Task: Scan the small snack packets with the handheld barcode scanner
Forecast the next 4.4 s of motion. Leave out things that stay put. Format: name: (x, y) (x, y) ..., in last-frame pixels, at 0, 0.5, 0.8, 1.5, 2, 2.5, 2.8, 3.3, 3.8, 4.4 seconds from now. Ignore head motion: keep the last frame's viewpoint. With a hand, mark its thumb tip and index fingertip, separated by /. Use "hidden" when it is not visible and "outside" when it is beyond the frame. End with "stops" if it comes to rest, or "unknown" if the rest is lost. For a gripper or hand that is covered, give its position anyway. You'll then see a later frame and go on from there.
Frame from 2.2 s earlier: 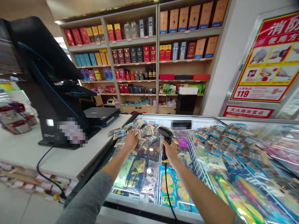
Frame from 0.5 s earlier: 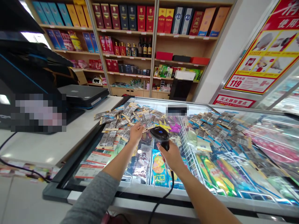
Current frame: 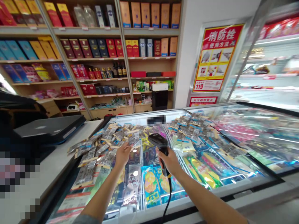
black and yellow handheld barcode scanner: (161, 147) (225, 146) (230, 148) (186, 142) (128, 155) (133, 158) (148, 152) (146, 155) (153, 151) (214, 143)
clear snack packet with tan edges: (135, 141) (197, 132) (204, 136) hidden hidden hidden hidden hidden hidden hidden
clear snack packet with tan edges: hidden hidden hidden hidden (87, 175) (103, 152) (127, 144) (129, 143) (131, 142) (195, 133)
left hand: (135, 145)/(134, 144) (198, 136)/(197, 134) (200, 137)/(200, 133) (148, 138)/(149, 134) (89, 173)/(84, 167) (111, 151)/(109, 149) (130, 146)/(126, 141) (129, 147)/(125, 141) (130, 146)/(127, 142) (190, 135)/(188, 133)
right hand: (157, 149)/(159, 151) (224, 142)/(220, 146) (231, 142)/(226, 147) (183, 139)/(182, 142) (123, 152)/(126, 156) (128, 157)/(132, 158) (142, 155)/(147, 157) (143, 164)/(148, 166) (150, 153)/(152, 155) (213, 136)/(211, 142)

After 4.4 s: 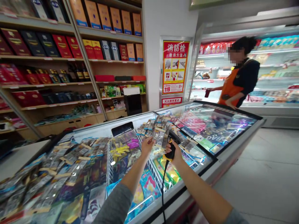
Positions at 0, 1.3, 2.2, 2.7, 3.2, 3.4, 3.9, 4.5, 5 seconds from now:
black and yellow handheld barcode scanner: (172, 144) (106, 162) (94, 176) (95, 179) (99, 175) (127, 159) (168, 143) (167, 142) (112, 161)
clear snack packet with tan edges: hidden hidden (66, 171) (67, 171) (69, 169) (85, 159) (153, 136) (153, 139) hidden
clear snack packet with tan edges: hidden hidden hidden hidden hidden (51, 197) (51, 197) (51, 197) (60, 193)
right hand: (170, 138)/(171, 144) (98, 163)/(104, 164) (88, 189)/(94, 188) (90, 190)/(94, 191) (90, 188)/(97, 186) (121, 159)/(125, 160) (167, 140)/(166, 144) (167, 140)/(166, 143) (107, 163)/(110, 161)

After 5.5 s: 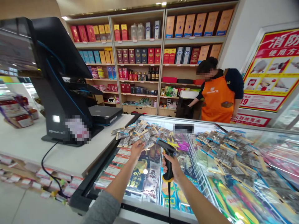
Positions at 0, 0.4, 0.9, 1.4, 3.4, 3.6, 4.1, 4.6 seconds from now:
black and yellow handheld barcode scanner: (168, 155) (162, 156) (168, 154) (235, 160) (172, 152) (170, 154) (183, 155) (228, 157)
clear snack packet with tan edges: (145, 144) (147, 142) (146, 140) (199, 142) hidden hidden hidden hidden
right hand: (164, 154)/(163, 155) (159, 163)/(161, 164) (165, 156)/(166, 158) (232, 155)/(230, 160) (168, 159)/(170, 160) (166, 161)/(168, 161) (180, 154)/(179, 156) (228, 153)/(223, 156)

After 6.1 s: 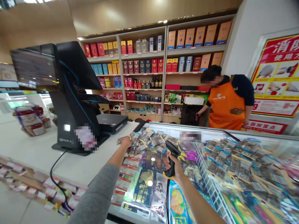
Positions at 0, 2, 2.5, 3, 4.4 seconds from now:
black and yellow handheld barcode scanner: (171, 156) (245, 168) (246, 166) (230, 160) (182, 164)
clear snack packet with blue edges: (122, 141) (217, 150) (223, 152) hidden hidden
left hand: (134, 141)/(131, 140) (212, 150)/(208, 146) (217, 149)/(218, 147) (173, 141)/(174, 137) (159, 144)/(160, 145)
right hand: (169, 155)/(168, 156) (245, 164)/(239, 166) (249, 162)/(243, 163) (227, 158)/(224, 159) (175, 163)/(178, 165)

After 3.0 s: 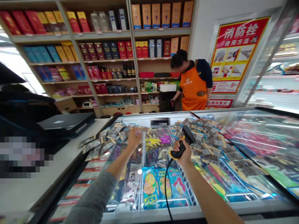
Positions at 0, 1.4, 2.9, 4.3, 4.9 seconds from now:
black and yellow handheld barcode scanner: (184, 140) (145, 154) (195, 144) (136, 148) (137, 152)
small clear snack packet: hidden (128, 142) (167, 136) hidden hidden
clear snack packet with tan edges: hidden (93, 158) (93, 158) (96, 155) (116, 145)
left hand: (141, 133)/(143, 129) (126, 139)/(128, 140) (166, 136)/(164, 132) (95, 157)/(95, 155) (117, 147)/(116, 147)
right hand: (181, 139)/(180, 140) (138, 156)/(142, 156) (193, 141)/(191, 144) (131, 148)/(135, 149) (132, 153)/(135, 152)

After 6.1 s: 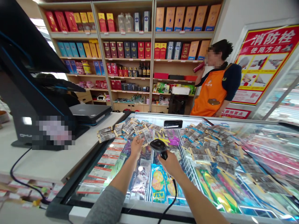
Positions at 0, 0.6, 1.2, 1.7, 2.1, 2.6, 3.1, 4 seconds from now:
black and yellow handheld barcode scanner: (160, 149) (224, 151) (214, 148) (128, 145) (123, 148) (159, 145) (177, 148) (189, 147)
clear snack packet with tan edges: (145, 136) (207, 138) hidden hidden hidden hidden hidden hidden
clear packet of dark snacks: (107, 136) (107, 136) (107, 136) (107, 137) (113, 142) (147, 138) (158, 133) (161, 134)
left hand: (145, 138)/(142, 137) (198, 138)/(198, 134) (157, 131)/(160, 129) (104, 141)/(104, 138) (108, 142)/(109, 142) (145, 140)/(144, 136) (157, 136)/(154, 134) (160, 137)/(157, 132)
right hand: (158, 157)/(160, 157) (225, 148)/(221, 149) (211, 145)/(209, 147) (122, 144)/(125, 147) (118, 146)/(121, 149) (154, 145)/(156, 146) (172, 151)/(175, 152) (185, 144)/(184, 146)

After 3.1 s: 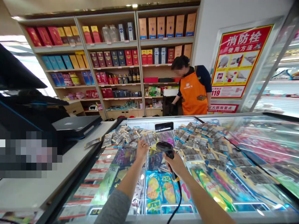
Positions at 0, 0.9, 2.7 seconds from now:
black and yellow handheld barcode scanner: (167, 152) (178, 149) (121, 152)
left hand: (148, 142)/(145, 140) (152, 142)/(149, 137) (91, 144)/(95, 143)
right hand: (162, 156)/(166, 157) (174, 148)/(174, 150) (117, 151)/(120, 152)

